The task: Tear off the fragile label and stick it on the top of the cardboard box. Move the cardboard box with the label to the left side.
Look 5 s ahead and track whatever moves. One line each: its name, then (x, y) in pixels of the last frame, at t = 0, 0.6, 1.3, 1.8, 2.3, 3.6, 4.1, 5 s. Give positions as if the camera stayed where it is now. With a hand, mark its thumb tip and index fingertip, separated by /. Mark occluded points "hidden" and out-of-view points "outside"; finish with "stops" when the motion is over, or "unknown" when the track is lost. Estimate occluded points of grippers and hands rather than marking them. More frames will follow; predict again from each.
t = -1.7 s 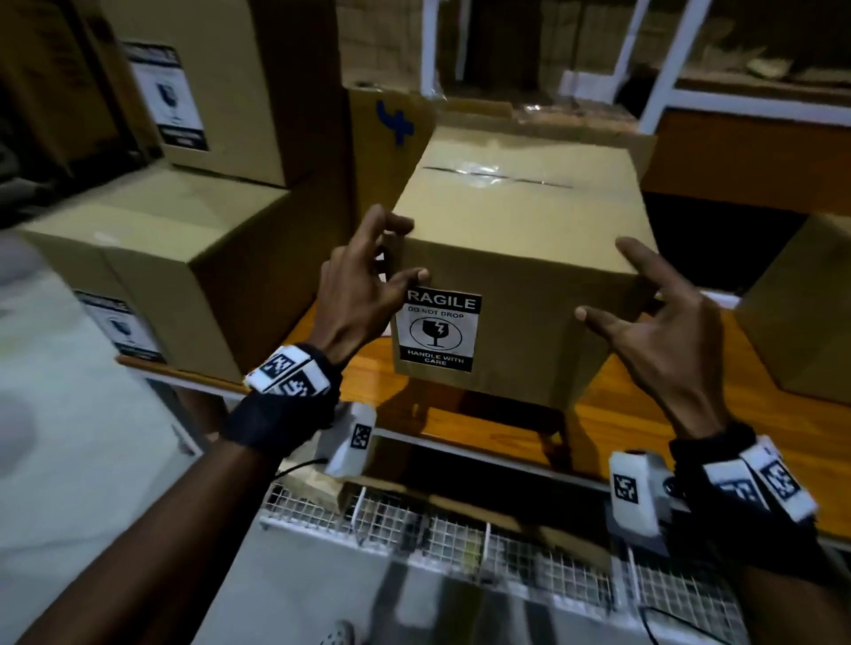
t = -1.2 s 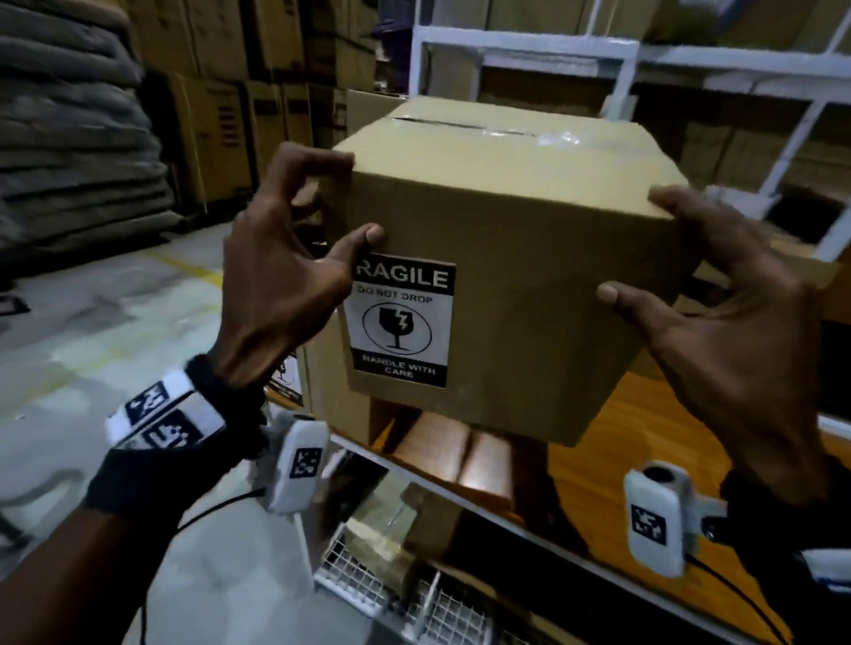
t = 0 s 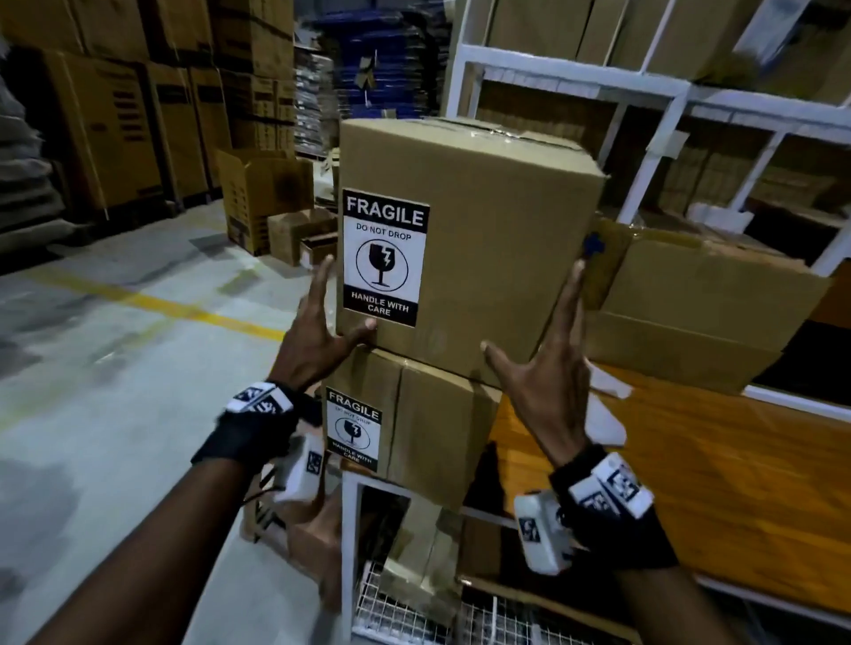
large cardboard box with fragile label: (459, 246) (501, 300) stops
left hand: (376, 320)/(330, 255) (389, 351)/(362, 338) (591, 564)/(574, 516) outside outside outside outside (829, 451)/(806, 383)
right hand: (486, 342)/(587, 268) (498, 402)/(569, 345) (634, 563)/(652, 515) outside outside outside outside outside

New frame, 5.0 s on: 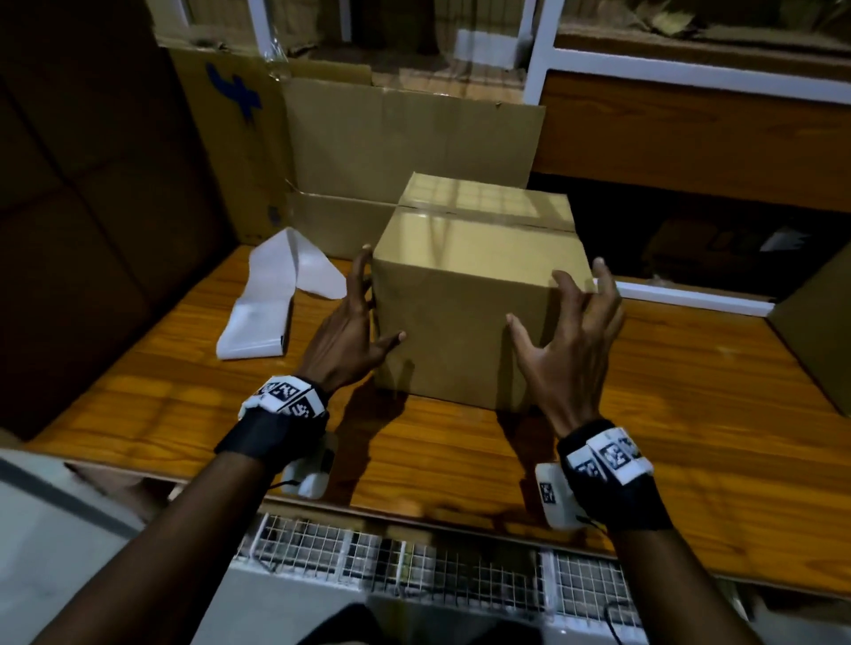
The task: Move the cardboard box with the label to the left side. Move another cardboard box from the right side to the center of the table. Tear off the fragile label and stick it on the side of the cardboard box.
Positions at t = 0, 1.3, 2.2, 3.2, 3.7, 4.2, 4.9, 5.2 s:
small cardboard box with brown tape: (476, 293) (497, 283) stops
white strip of labels on backing paper: (273, 290) (232, 277) (258, 298) (248, 289) (254, 305) (272, 310) (290, 315) (283, 315)
black and white fragile label: hidden hidden (259, 353) (264, 348) (256, 345) (285, 350) (265, 365) (248, 347)
left hand: (407, 334)/(367, 249) (228, 328)/(216, 327) (243, 290)/(242, 303) (241, 297)/(244, 301) (238, 302)/(238, 305) (242, 304)/(234, 309) (253, 294)/(251, 307) (242, 293)/(232, 295)
right hand: (514, 316)/(558, 277) (275, 327)/(281, 328) (283, 309)/(289, 300) (260, 318)/(255, 303) (269, 326)/(266, 328) (301, 373)/(297, 377) (297, 380)/(290, 381) (287, 341)/(288, 339)

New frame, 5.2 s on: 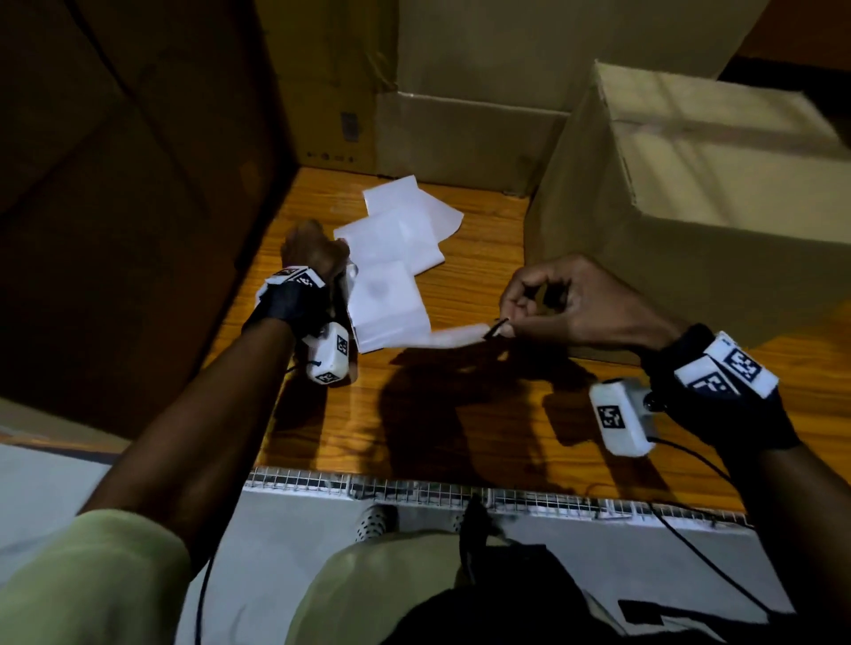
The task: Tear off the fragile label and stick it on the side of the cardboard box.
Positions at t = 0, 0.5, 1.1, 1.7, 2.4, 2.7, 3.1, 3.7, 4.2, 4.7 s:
black and white fragile label: (449, 336) (475, 284) (488, 324) (640, 373) (672, 321) (661, 315) (657, 305) (655, 299) (653, 294) (669, 294)
left hand: (346, 239)/(328, 241) (460, 290)/(461, 279) (446, 283)/(443, 287) (598, 338)/(591, 334) (636, 290)/(602, 260) (624, 287)/(582, 261) (623, 275)/(585, 254) (619, 274)/(588, 261) (635, 257)/(586, 210) (661, 246)/(648, 181)
right hand: (503, 328)/(506, 326) (501, 280)/(501, 272) (598, 261)/(601, 246) (700, 375)/(695, 352) (728, 319)/(730, 313) (712, 315)/(715, 309) (706, 304)/(710, 301) (703, 300)/(711, 294) (694, 291)/(703, 287) (721, 271)/(790, 268)

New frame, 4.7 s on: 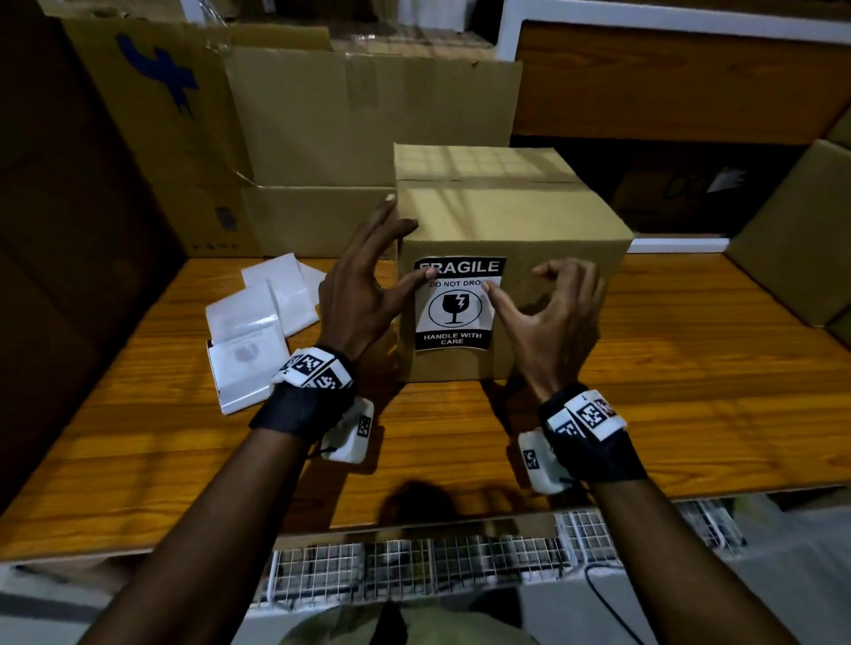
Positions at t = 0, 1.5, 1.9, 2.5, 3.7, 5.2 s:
small cardboard box with brown tape: (503, 253) (503, 253) (503, 253) (491, 234) (491, 246) (491, 246)
white strip of labels on backing paper: (258, 330) (258, 330) (258, 330) (258, 330) (258, 330) (358, 379)
black and white fragile label: (456, 305) (453, 289) (453, 278) (446, 268) (458, 288) (458, 288)
left hand: (432, 265)/(409, 217) (449, 330)/(412, 219) (432, 336)/(407, 227) (432, 230)/(421, 197) (423, 327)/(384, 231) (328, 383)/(330, 352)
right hand: (491, 280)/(542, 270) (467, 290)/(527, 216) (486, 313)/(535, 213) (472, 233)/(512, 203) (531, 266)/(580, 221) (475, 480)/(438, 421)

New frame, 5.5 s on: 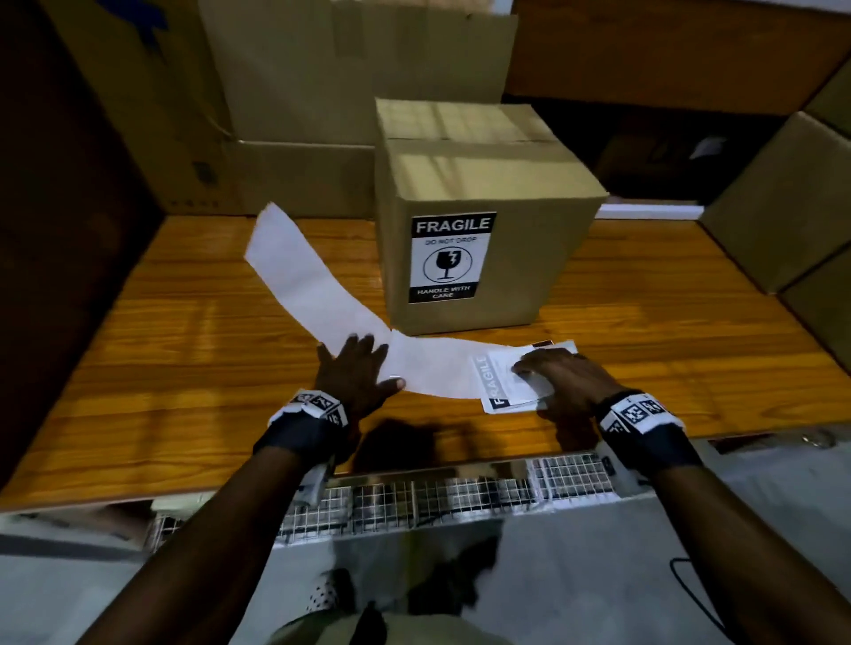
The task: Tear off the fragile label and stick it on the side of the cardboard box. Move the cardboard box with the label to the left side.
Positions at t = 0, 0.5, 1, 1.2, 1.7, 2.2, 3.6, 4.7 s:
small cardboard box with brown tape: (479, 215) (479, 215) (460, 211) (405, 185) (184, 207) (176, 192) hidden hidden
white strip of labels on backing paper: (412, 356) (479, 373) stops
black and white fragile label: (448, 257) (448, 257) (430, 244) (362, 230) (102, 251) (85, 229) hidden hidden
left hand: (402, 380)/(385, 342) (462, 322)/(427, 351) (421, 224)/(393, 162) (351, 210)/(306, 141) (91, 255)/(25, 163) (59, 265)/(3, 156) (725, 374)/(723, 335) outside
right hand: (541, 409)/(514, 365) (549, 320)/(563, 268) (521, 225)/(547, 160) (469, 204)/(493, 133) (224, 234)/(232, 172) (231, 235)/(186, 161) outside outside

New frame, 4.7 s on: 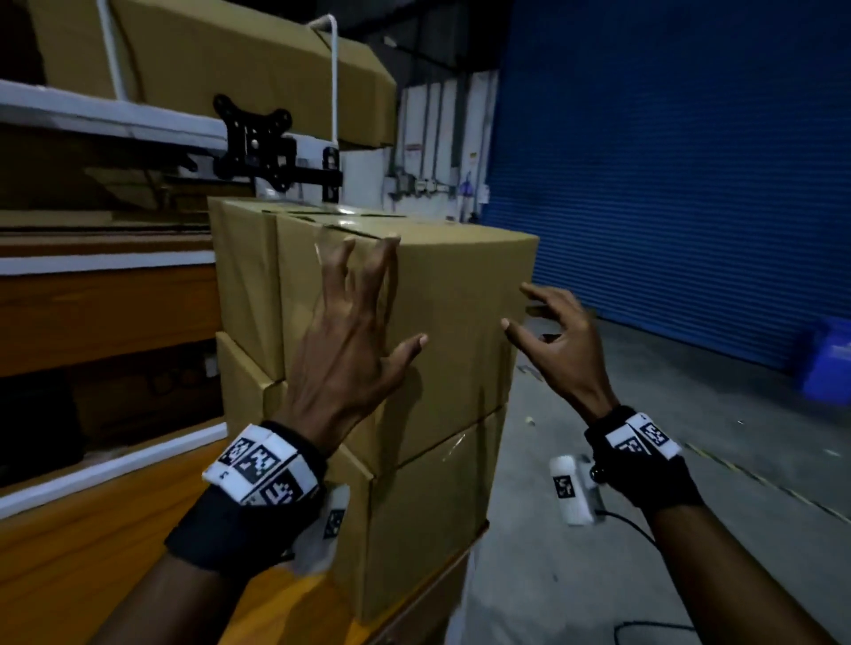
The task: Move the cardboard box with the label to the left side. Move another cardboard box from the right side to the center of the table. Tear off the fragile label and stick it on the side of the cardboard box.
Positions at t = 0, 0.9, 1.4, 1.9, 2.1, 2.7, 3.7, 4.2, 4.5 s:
plain cardboard box with shiny tape: (406, 332) (355, 388) outside outside outside outside outside stops
left hand: (426, 343)/(392, 241) (231, 426)/(76, 288) unknown
right hand: (507, 321)/(524, 285) (397, 352)/(455, 235) outside outside outside outside outside outside outside

